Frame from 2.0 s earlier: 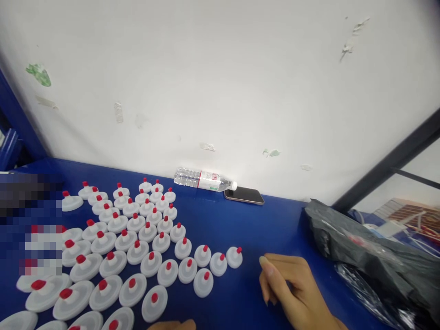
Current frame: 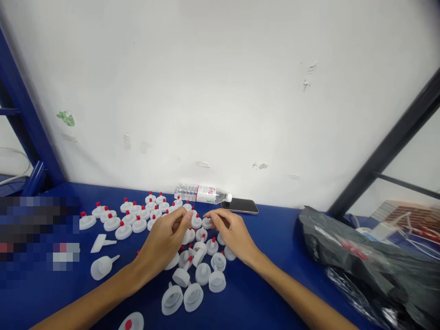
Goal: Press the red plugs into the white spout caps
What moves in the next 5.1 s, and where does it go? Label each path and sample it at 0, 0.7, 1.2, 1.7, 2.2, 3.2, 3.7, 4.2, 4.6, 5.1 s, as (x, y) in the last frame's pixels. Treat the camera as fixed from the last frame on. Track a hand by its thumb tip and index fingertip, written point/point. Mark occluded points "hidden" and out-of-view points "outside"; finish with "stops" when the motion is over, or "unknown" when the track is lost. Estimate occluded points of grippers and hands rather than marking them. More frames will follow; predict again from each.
white spout cap: (193, 296) (193, 296) (193, 296) (215, 297) (200, 317) stops
white spout cap: hidden hidden (187, 284) (190, 284) (195, 292) (181, 296) stops
white spout cap: (230, 252) (236, 243) (244, 246) (244, 246) (244, 246) (244, 246) hidden hidden hidden hidden
left hand: (192, 213)/(180, 231) (198, 228)/(185, 244) (201, 243)/(198, 249) (199, 242)/(201, 248) (205, 255)/(210, 244) (199, 245)/(209, 239) (189, 249)/(186, 257) (183, 232)/(193, 222) (189, 234)/(191, 232) (192, 229)/(195, 231)
right hand: (213, 213)/(203, 219) (233, 228)/(231, 240) (240, 221)/(232, 226) (245, 217)/(237, 224) (223, 242)/(221, 241) (236, 235)/(230, 228) (232, 253)/(226, 252) (234, 248)/(226, 249) (190, 221)/(192, 213) (196, 220)/(204, 228)

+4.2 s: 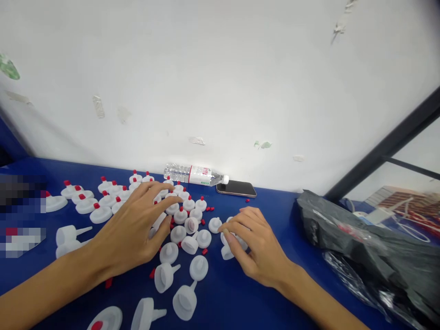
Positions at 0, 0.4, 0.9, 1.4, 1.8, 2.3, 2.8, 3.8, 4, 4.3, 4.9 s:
white spout cap: (69, 250) (69, 250) (69, 250) (69, 250) (69, 250) (69, 250) (80, 250) hidden hidden hidden (59, 259)
left hand: (170, 216)/(182, 205) (178, 218)/(181, 216) (182, 212)/(186, 214) (181, 212)/(187, 215) (180, 208)/(187, 209) (165, 193)/(179, 195) (167, 190)/(162, 184) (182, 195)/(169, 206) (184, 197)/(170, 206) (182, 196)/(174, 203) (166, 179)/(161, 180)
right hand: (229, 234)/(220, 235) (179, 204)/(182, 195) (187, 203)/(196, 211) (191, 201)/(200, 205) (201, 191)/(203, 200) (169, 188)/(172, 178) (169, 205)/(176, 199) (183, 208)/(181, 209) (196, 198)/(185, 196) (196, 197)/(188, 197) (197, 224)/(202, 222)

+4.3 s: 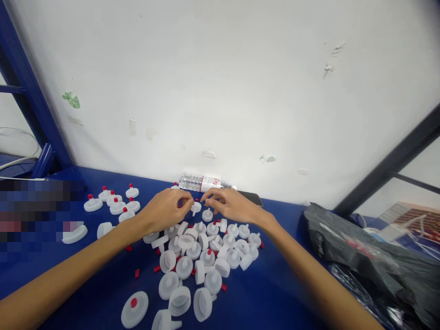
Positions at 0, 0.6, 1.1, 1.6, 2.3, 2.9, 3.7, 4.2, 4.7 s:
left hand: (196, 203)/(189, 209) (181, 188)/(177, 188) (189, 195)/(185, 196) (187, 209)/(184, 211) (190, 202)/(193, 205) (177, 226)/(178, 227) (165, 228)/(166, 224) (159, 230)/(163, 236) (161, 202)/(165, 202)
right hand: (209, 204)/(202, 204) (209, 228)/(213, 227) (216, 219)/(211, 223) (213, 224)/(215, 224) (222, 216)/(214, 220) (185, 241)/(187, 227) (208, 265)/(209, 252) (214, 253)/(210, 257) (213, 240)/(207, 252)

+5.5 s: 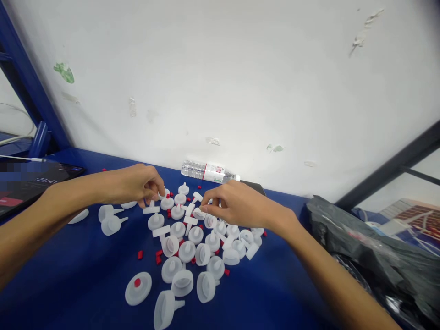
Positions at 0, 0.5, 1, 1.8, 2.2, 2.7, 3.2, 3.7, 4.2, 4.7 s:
white spout cap: (111, 225) (111, 225) (111, 225) (111, 225) (111, 225) (112, 233) (110, 235) (110, 235) (74, 264) (99, 277)
left hand: (158, 200)/(162, 202) (173, 199)/(174, 201) (191, 189)/(192, 194) (184, 178)/(186, 182) (145, 184)/(139, 174) (169, 195)/(160, 196) (182, 190)/(163, 200) (180, 180)/(158, 194) (182, 179)/(159, 196) (166, 162)/(168, 187)
right hand: (203, 209)/(202, 214) (199, 202)/(198, 210) (189, 195)/(192, 201) (205, 180)/(206, 191) (208, 174)/(208, 190) (205, 177)/(206, 195) (181, 199)/(180, 179) (194, 190)/(193, 188) (204, 188)/(200, 191) (203, 186)/(202, 189)

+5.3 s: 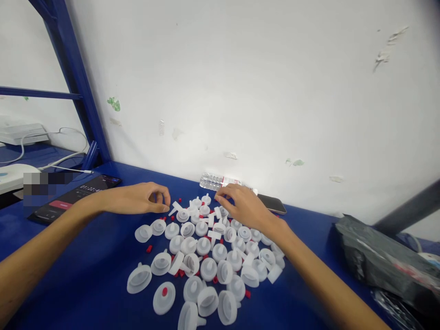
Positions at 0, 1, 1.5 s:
left hand: (172, 210)/(169, 209) (189, 211)/(186, 216) (176, 216)/(177, 209)
right hand: (217, 197)/(215, 201) (196, 206)/(194, 208) (206, 207)/(201, 211)

